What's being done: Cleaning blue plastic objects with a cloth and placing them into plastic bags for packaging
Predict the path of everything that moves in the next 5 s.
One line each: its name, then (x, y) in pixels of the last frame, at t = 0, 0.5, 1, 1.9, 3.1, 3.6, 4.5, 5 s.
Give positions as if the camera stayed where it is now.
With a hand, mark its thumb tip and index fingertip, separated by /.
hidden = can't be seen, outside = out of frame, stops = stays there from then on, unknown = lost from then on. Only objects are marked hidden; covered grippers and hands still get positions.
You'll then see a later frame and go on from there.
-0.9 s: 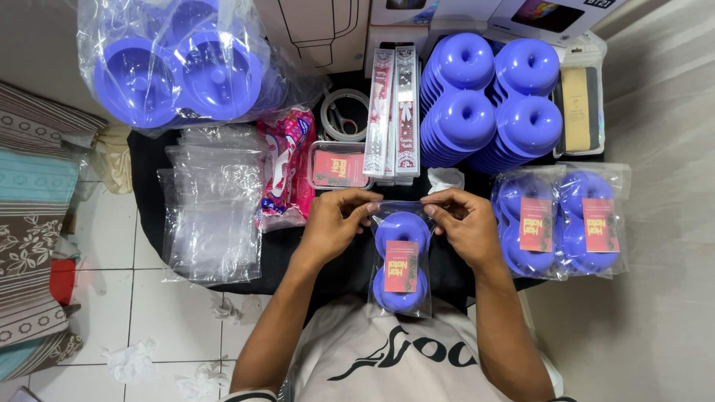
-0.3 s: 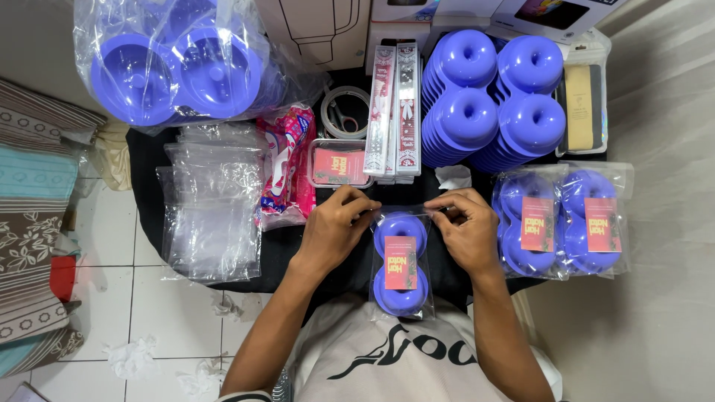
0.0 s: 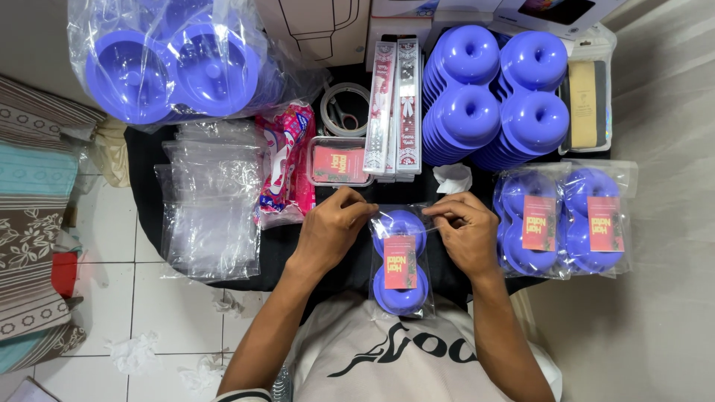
blue donut mold in clear bag with red label: (400, 262) (400, 261) (399, 262) (399, 262) (398, 260) (397, 261) (402, 244) (403, 241)
left hand: (365, 210)/(372, 212) (380, 218)/(374, 201) (375, 231)/(372, 210) (372, 234)/(357, 206) (375, 232)/(365, 210) (372, 231)/(368, 212) (400, 247)/(399, 214) (400, 254)/(392, 214)
right hand: (436, 213)/(426, 207) (443, 221)/(421, 215) (429, 229)/(433, 210) (426, 229)/(436, 215) (423, 228)/(434, 228) (428, 230)/(435, 226) (406, 245)/(409, 218) (409, 246)/(426, 213)

